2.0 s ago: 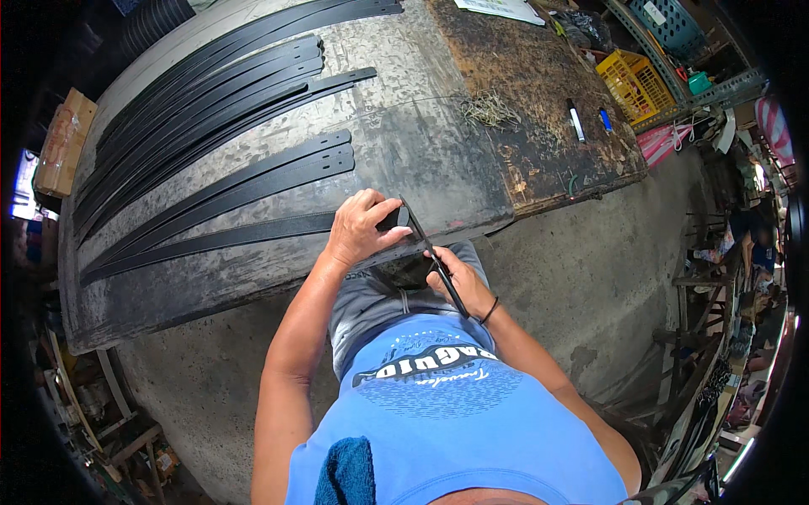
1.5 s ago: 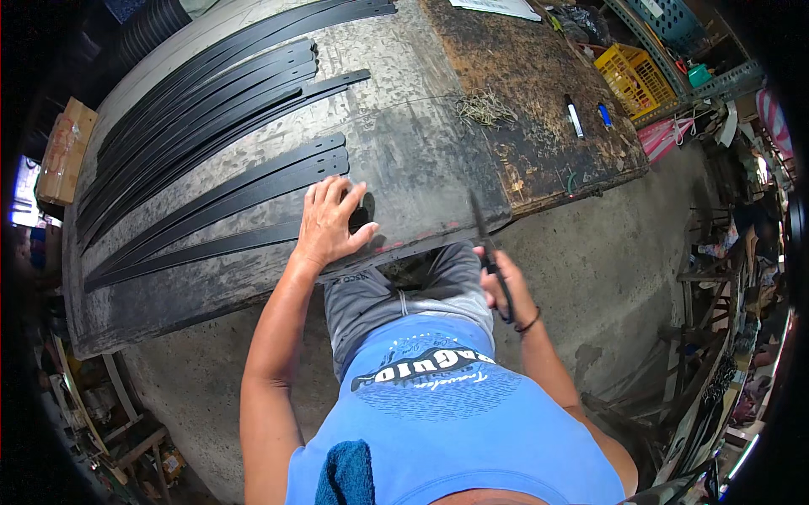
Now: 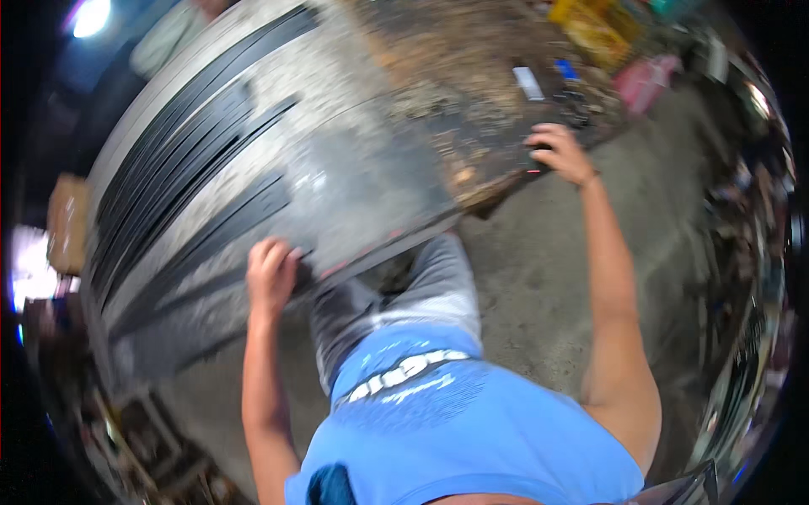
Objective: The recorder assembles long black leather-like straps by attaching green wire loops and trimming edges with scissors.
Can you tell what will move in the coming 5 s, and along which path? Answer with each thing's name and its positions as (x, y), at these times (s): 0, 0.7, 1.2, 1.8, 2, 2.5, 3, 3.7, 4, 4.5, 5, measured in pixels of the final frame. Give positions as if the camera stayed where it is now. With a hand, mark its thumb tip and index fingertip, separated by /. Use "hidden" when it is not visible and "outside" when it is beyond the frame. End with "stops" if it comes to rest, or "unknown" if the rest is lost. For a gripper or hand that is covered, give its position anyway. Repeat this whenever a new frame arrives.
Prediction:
green wire loop: (537, 157) hidden hidden (362, 204) (360, 210) (357, 213) (355, 213) (370, 188) (384, 182) (386, 178) (412, 168)
long black strap: (190, 309) (203, 292) (207, 289) (205, 289) (205, 289) (206, 289) (206, 289) (205, 287) (197, 293) (184, 296) (175, 312)
left hand: (296, 253)/(289, 250) (318, 251)/(306, 234) (336, 244)/(329, 219) (337, 239)/(321, 222) (337, 240)/(322, 223) unknown
right hand: (539, 155)/(534, 142) (575, 248)/(574, 244) (588, 285)/(582, 284) (361, 211)/(365, 207) (359, 218)/(361, 211) (357, 221)/(358, 214) (357, 222)/(358, 216) (369, 199)/(375, 198) (381, 193)/(386, 194) (384, 189)/(388, 189) (407, 177)/(404, 174)

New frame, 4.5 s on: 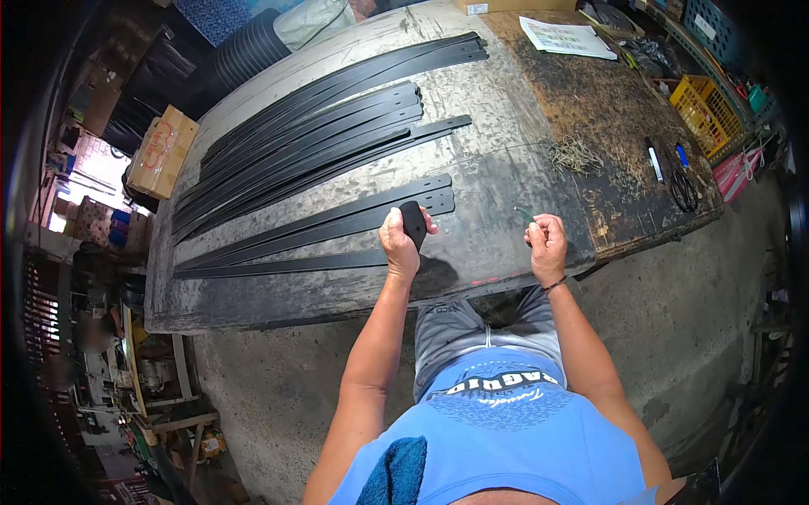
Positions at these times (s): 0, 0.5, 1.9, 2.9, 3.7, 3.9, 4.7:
green wire loop: (526, 216) (542, 216) (538, 215) (536, 229) (693, 278) (688, 306) hidden
long black strap: (301, 263) (302, 266) (305, 240) stops
long black strap: (288, 174) (288, 174) (290, 188) (270, 241) (378, 261) (406, 269) (340, 258)
left hand: (391, 209)/(419, 211) (482, 267)/(480, 244) (374, 158)/(364, 152) (343, 260)/(338, 233) (557, 292)/(572, 283) (597, 292)/(614, 270) (444, 248)/(450, 225)
right hand: (530, 225)/(533, 226) (546, 220)/(544, 216) (542, 224)/(541, 225) (548, 212)/(544, 215) (692, 291)/(692, 285) (686, 313)/(686, 305) (651, 351)/(646, 351)

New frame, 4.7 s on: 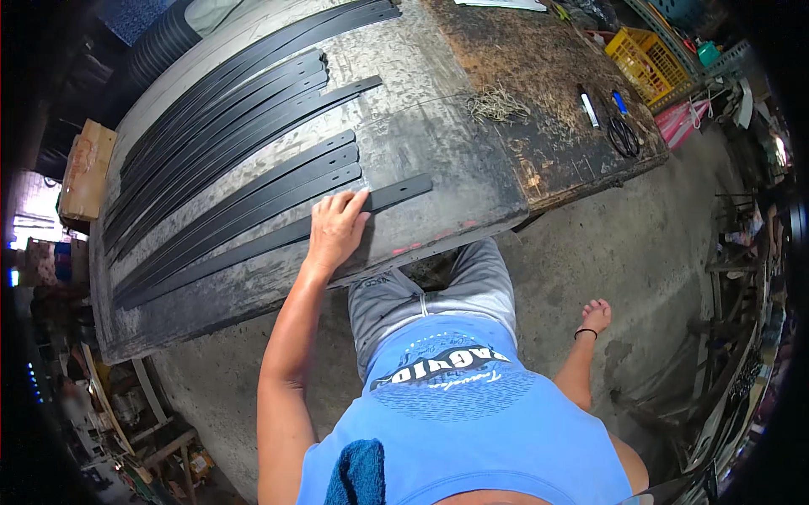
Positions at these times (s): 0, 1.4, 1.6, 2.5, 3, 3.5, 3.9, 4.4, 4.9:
green wire loop: hidden (428, 192) (431, 187) (440, 176) stops
left hand: (364, 218)/(366, 193) (398, 219)/(390, 200) (400, 218)/(392, 198) (397, 192)/(388, 194) (403, 196)/(397, 195) stops
right hand: (604, 296)/(599, 296) (435, 196)/(441, 194) (439, 191)/(445, 191) (447, 183)/(454, 186) stops

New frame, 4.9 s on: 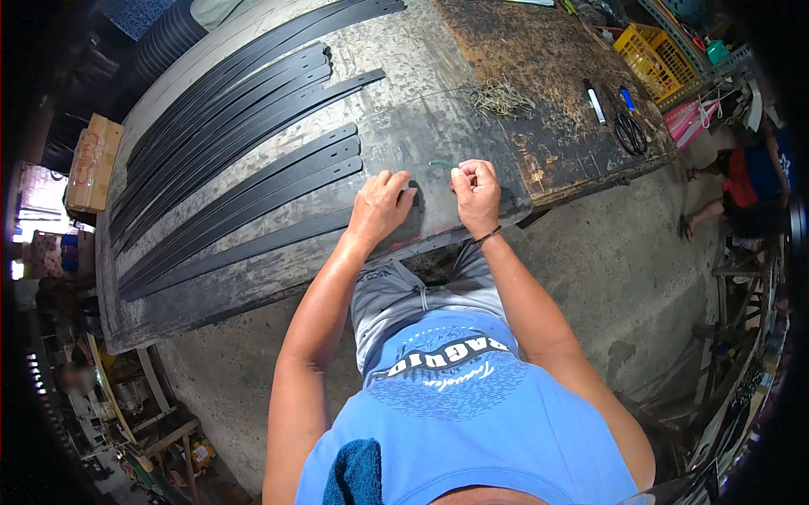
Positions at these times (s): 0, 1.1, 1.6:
green wire loop: (444, 164) (420, 189) (440, 163)
left hand: (406, 190)/(404, 184) (402, 194)/(401, 191) (426, 225)/(420, 215)
right hand: (451, 172)/(458, 175) (431, 190)/(437, 188) (449, 171)/(454, 176)

